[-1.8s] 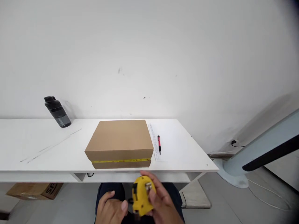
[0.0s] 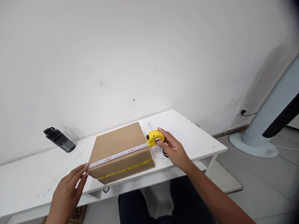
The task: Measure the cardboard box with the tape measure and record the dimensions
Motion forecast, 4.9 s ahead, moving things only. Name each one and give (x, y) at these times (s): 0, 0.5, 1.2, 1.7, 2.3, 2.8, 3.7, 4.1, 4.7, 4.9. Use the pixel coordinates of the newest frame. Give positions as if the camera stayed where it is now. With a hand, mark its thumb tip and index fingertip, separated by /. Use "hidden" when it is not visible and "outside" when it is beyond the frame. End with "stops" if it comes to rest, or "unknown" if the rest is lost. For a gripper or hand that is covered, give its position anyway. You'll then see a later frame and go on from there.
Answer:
cardboard box with yellow tape: (121, 152) (121, 152) (121, 152) (136, 155) (135, 152) stops
yellow tape measure: (155, 138) (171, 174) (176, 182) (197, 179) (169, 197) (158, 195) (168, 147) (170, 150) (170, 181) (169, 184)
left hand: (88, 175)/(88, 166) (125, 198)/(129, 197) (154, 146)/(139, 133) (128, 178)/(137, 161) outside/(158, 223) (135, 204)/(140, 199) (112, 179)/(112, 170) (111, 179)/(112, 174) (164, 198)/(160, 198) (166, 202)/(161, 202)
right hand: (158, 140)/(156, 128) (175, 177)/(172, 161) (182, 183)/(179, 172) (200, 179)/(197, 171) (174, 200)/(169, 179) (166, 204)/(164, 184) (177, 149)/(175, 138) (180, 153)/(177, 141) (178, 180)/(173, 167) (177, 181)/(171, 168)

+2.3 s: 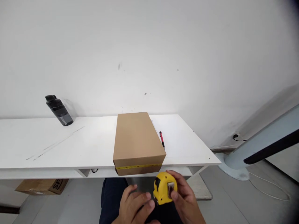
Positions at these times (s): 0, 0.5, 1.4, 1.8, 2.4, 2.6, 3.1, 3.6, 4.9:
cardboard box with yellow tape: (137, 142) (137, 142) (137, 142) (137, 142) (137, 142) (137, 142) (137, 142) (129, 138) (146, 142)
yellow tape measure: (165, 188) (156, 184) (177, 144) (179, 147) (171, 174) (168, 177) (166, 180) (157, 175) (147, 197)
left hand: outside/(152, 207) (132, 186)/(140, 183) (113, 159)/(118, 151) (113, 159)/(117, 155) (163, 187)/(160, 186) (164, 191)/(159, 190) (166, 198)/(156, 187) (119, 175)/(107, 159) (144, 165)/(151, 156)
right hand: (171, 190)/(167, 173) (162, 192)/(164, 176) (184, 148)/(182, 138) (186, 152)/(185, 141) (179, 175)/(176, 163) (177, 176)/(172, 164) (176, 176)/(171, 164) (166, 169)/(162, 159) (155, 198)/(144, 189)

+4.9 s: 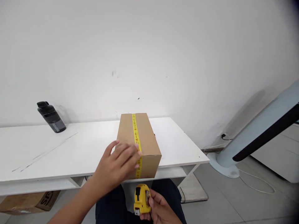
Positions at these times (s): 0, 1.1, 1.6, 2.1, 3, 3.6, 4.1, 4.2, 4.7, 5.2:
yellow tape measure: (142, 199) (179, 146) (173, 146) (176, 148) (176, 149) (176, 146) (175, 149) (175, 148) (168, 194) (181, 190)
left hand: (137, 166)/(143, 157) (106, 153)/(110, 151) (111, 160)/(111, 153) (113, 160)/(115, 153) (115, 159)/(117, 151) (115, 157)/(116, 149) (116, 156)/(117, 151) (113, 155)/(114, 151) (152, 211)/(156, 208) (177, 206)/(179, 204)
right hand: (150, 199)/(139, 193) (187, 148)/(190, 137) (179, 152)/(181, 140) (182, 154)/(187, 142) (181, 156)/(186, 145) (180, 154)/(186, 142) (173, 152)/(185, 138) (173, 150)/(179, 137) (169, 201)/(173, 179) (187, 188)/(180, 179)

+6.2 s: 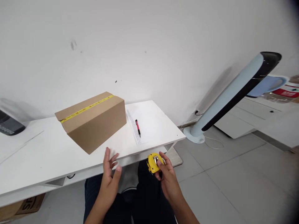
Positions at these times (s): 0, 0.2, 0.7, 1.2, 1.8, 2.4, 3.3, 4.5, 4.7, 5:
yellow tape measure: (155, 163) (140, 163) (131, 180) (126, 175) (114, 149) (107, 149) (110, 147) stops
red and black pen: (138, 128) (138, 128) (138, 128) (138, 128) (138, 128) (138, 128) (137, 124) (143, 125) (143, 125) (145, 124)
white sheet of paper with writing: (145, 124) (145, 124) (145, 124) (145, 124) (145, 124) (145, 124) (146, 149) (148, 141) stops
left hand: (117, 164)/(107, 150) (136, 184)/(126, 161) (135, 189)/(133, 167) (128, 180)/(127, 163) (118, 149)/(111, 142) (110, 149)/(99, 142) (138, 149)/(135, 154) (148, 164)/(148, 141) (146, 157)/(148, 143) (146, 157)/(149, 142)
right hand: (158, 158)/(159, 152) (142, 160)/(145, 150) (134, 180)/(133, 167) (169, 168)/(168, 162) (145, 149)/(144, 143) (127, 142)/(124, 138) (142, 131)/(138, 121) (133, 124)/(132, 122) (134, 129)/(131, 128) (135, 128)/(134, 131)

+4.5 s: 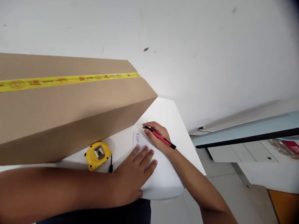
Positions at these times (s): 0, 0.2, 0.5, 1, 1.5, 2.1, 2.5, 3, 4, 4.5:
red and black pen: (160, 137) (161, 138) (165, 137) (165, 135) (165, 136) (165, 135) (164, 136) (165, 135) stops
left hand: (146, 192)/(157, 162) (146, 181)/(156, 162) (147, 182)/(157, 163) stops
right hand: (146, 130)/(143, 124) (145, 137)/(140, 133) (147, 136)/(143, 140) (148, 132)/(146, 137) (147, 135)/(145, 140) (147, 135)/(147, 141) (147, 136)/(147, 141) (148, 134)/(148, 140) stops

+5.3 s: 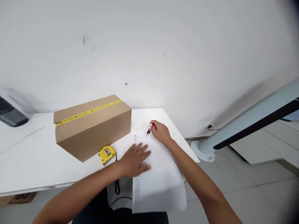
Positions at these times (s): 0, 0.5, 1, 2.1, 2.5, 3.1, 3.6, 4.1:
cardboard box with yellow tape: (93, 126) (93, 126) (93, 126) (93, 126) (93, 126) (93, 142) (93, 153) (93, 153)
yellow tape measure: (107, 154) (107, 154) (107, 154) (99, 219) (120, 223) outside outside outside
red and black pen: (150, 129) (153, 138) (156, 142) stops
left hand: (150, 166)/(151, 151) (123, 216)/(128, 196) outside outside (37, 172)/(57, 151) (74, 157)/(82, 131) outside outside
right hand: (154, 127)/(149, 124) (162, 138)/(161, 139) (115, 155)/(119, 152) outside/(106, 195) (126, 223)/(119, 219) unknown

